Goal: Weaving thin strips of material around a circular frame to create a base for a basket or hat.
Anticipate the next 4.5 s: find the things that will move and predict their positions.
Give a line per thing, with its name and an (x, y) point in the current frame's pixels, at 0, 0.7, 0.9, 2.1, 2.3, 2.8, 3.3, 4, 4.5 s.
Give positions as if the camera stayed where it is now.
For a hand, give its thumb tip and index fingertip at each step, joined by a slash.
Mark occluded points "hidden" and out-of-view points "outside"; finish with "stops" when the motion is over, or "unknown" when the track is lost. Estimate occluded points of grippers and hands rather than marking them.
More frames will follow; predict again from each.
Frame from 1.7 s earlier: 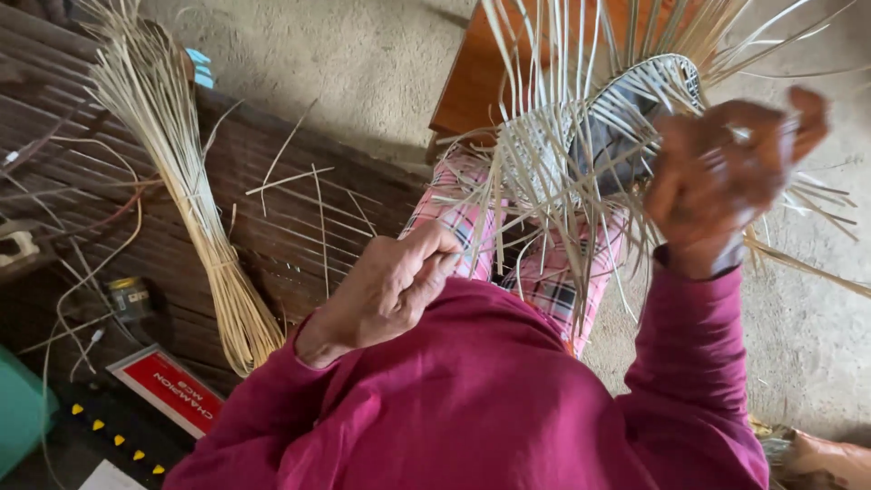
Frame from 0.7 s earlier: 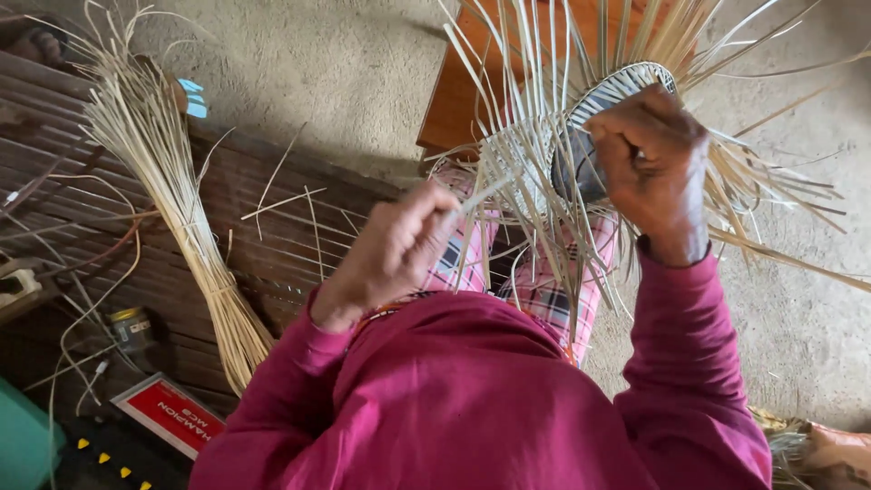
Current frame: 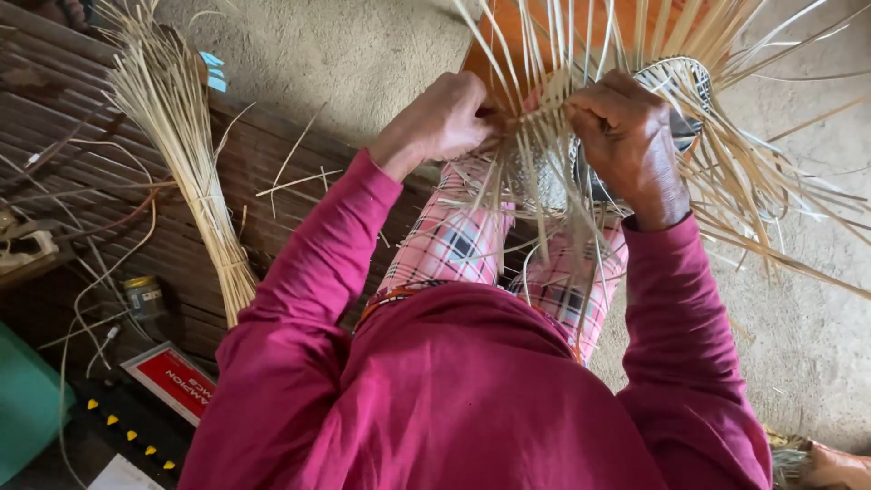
partly woven straw basket: (592, 136) (598, 138) (602, 139) (608, 136) (611, 129) (608, 131) (617, 138) (600, 131) (603, 135)
left hand: (498, 131)/(495, 138) (507, 135)/(495, 144) (506, 134)/(504, 140) (513, 123)/(509, 139) (511, 128)/(530, 130) (512, 124)/(514, 130) (523, 126)/(530, 136) (521, 117)/(518, 126) (529, 114)/(548, 85)
right hand: (574, 105)/(574, 113) (727, 78)/(728, 69) (620, 129)/(620, 138) (518, 104)/(518, 97) (521, 110)/(545, 123) (525, 92)/(535, 101) (542, 95)/(537, 104) (552, 95)/(554, 116) (567, 101)/(576, 102)

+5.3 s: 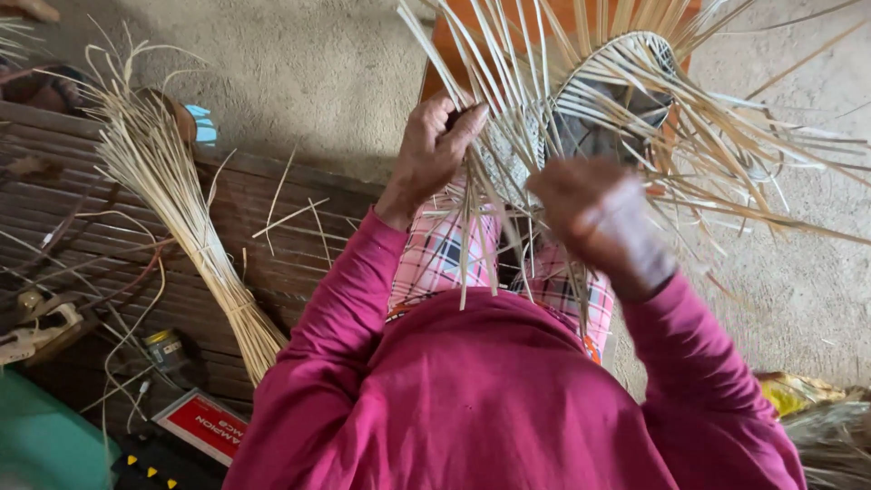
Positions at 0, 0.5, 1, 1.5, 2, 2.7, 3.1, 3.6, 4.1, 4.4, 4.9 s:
partly woven straw basket: (565, 120) (563, 126) (559, 127) (550, 121) (576, 124) (573, 133) (572, 131) (565, 132) (566, 131) (567, 132) (557, 139)
left hand: (479, 114)/(482, 119) (484, 124)/(478, 126) (474, 128)/(458, 150) (448, 153)/(426, 175) (517, 127)/(502, 103) (543, 106)/(543, 93) (548, 104)/(550, 87) (530, 107)/(524, 84) (539, 106)/(530, 95) (537, 100)/(529, 93) (534, 103)/(536, 86)
right hand: (544, 170)/(546, 189) (545, 230)/(562, 242) (451, 180)/(492, 180) (473, 175)/(489, 180) (501, 168)/(551, 118) (600, 128)/(592, 126) (587, 129)/(569, 135) (585, 75)/(591, 62) (565, 105)/(558, 93) (559, 88)/(557, 93) (572, 115)/(565, 124)

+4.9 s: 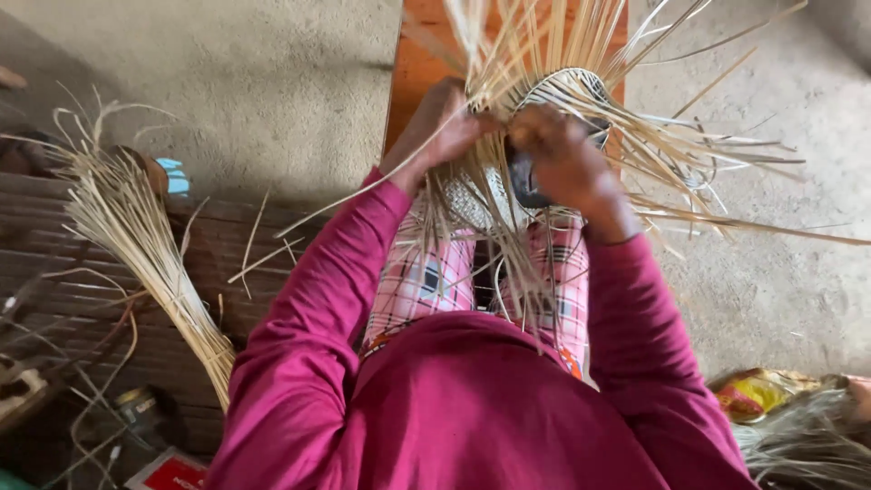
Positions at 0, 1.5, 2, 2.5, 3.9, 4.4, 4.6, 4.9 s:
partly woven straw basket: (517, 152) (494, 140) (489, 134) (492, 143) (498, 137) (500, 138) (501, 139) (509, 140)
left hand: (494, 121)/(494, 105) (419, 153)/(418, 169) (409, 149)/(412, 165) (412, 151)/(411, 171) (402, 124)/(429, 134) (426, 132)/(432, 117) (426, 138)/(430, 114) (424, 136)/(424, 151)
right hand: (527, 130)/(520, 138) (476, 139)/(441, 108) (471, 134)/(464, 103) (480, 113)/(444, 108) (430, 110)/(437, 108) (421, 98)/(424, 88) (428, 109)/(433, 110) (443, 138)/(448, 140)

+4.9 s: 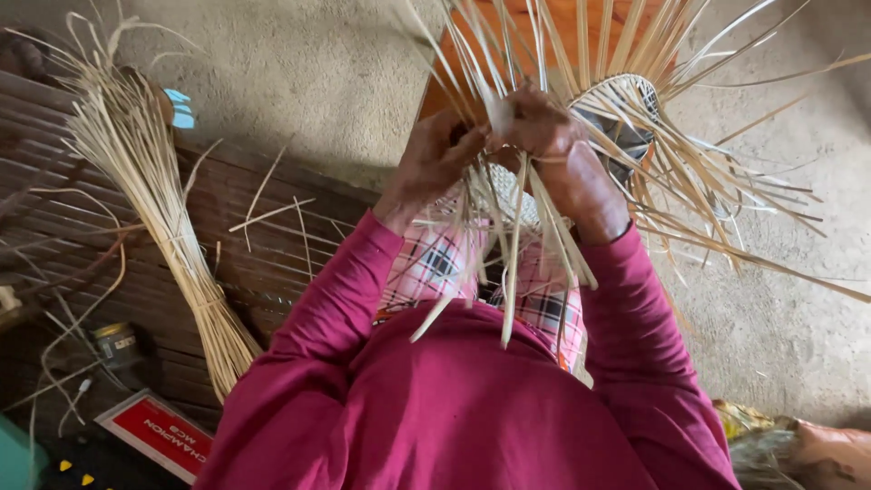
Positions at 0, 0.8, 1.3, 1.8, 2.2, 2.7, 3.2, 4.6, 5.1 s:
left hand: (476, 130)/(471, 145) (486, 143)/(487, 132) (485, 126)/(495, 132) (483, 131)/(500, 104) (496, 133)/(497, 132) (500, 128)/(502, 135) (510, 118)/(516, 131) (515, 127)/(519, 118) (513, 118)/(526, 97)
right hand: (488, 135)/(494, 138) (495, 93)/(495, 105) (491, 114)/(493, 126) (500, 109)/(509, 97) (513, 107)/(504, 116) (516, 134)/(519, 134) (517, 118)/(523, 128) (539, 117)/(544, 124) (528, 94)/(542, 100)

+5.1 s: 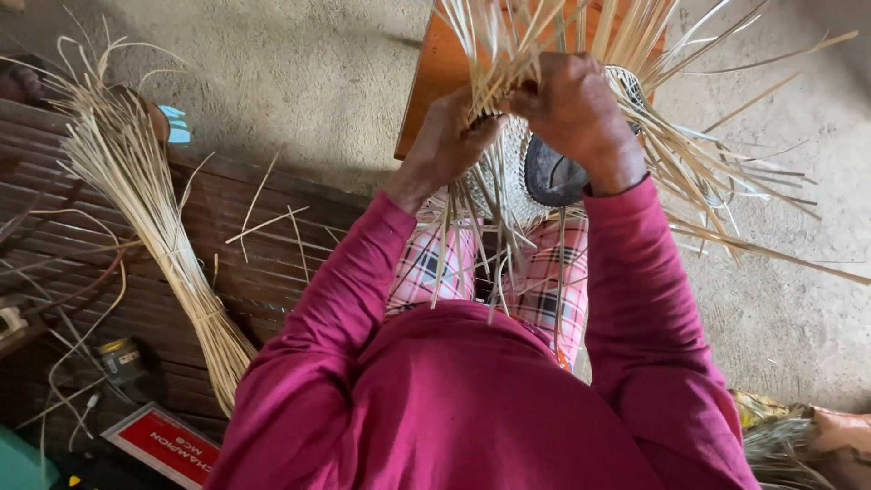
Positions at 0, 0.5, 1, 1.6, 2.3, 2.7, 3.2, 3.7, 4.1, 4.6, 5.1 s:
left hand: (498, 120)/(509, 98) (501, 122)/(497, 129) (502, 118)/(501, 114) (503, 121)/(500, 104) (520, 117)/(515, 106) (519, 113)/(512, 120) (525, 125)/(526, 91) (522, 114)/(529, 109) (535, 115)/(531, 107) (536, 126)/(533, 109) (534, 126)/(507, 96)
right hand: (511, 95)/(526, 100) (518, 113)/(516, 126) (515, 110)/(520, 120) (520, 95)/(531, 91) (514, 104)/(547, 108) (515, 102)/(526, 103) (541, 74)/(537, 86) (535, 83)/(544, 79) (541, 155)/(541, 156) (587, 123)/(591, 145) unknown

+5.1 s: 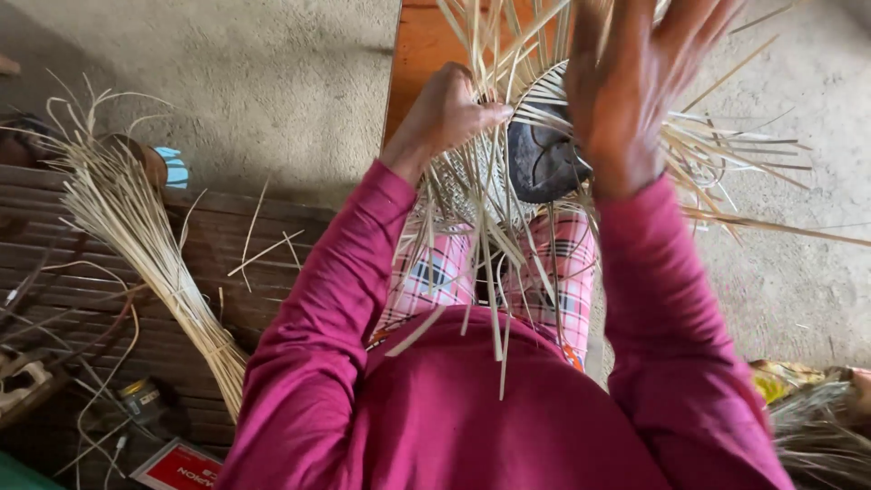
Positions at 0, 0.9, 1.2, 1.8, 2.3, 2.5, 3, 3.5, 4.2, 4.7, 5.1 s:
left hand: (503, 120)/(472, 93) (511, 112)/(489, 43) (494, 125)/(498, 56) (428, 152)/(399, 160) (420, 150)/(422, 167) (426, 151)/(424, 168) (429, 150)/(427, 156) (439, 149)/(445, 129) (438, 156)/(444, 136) (441, 144)/(443, 140) (440, 128)/(433, 150)

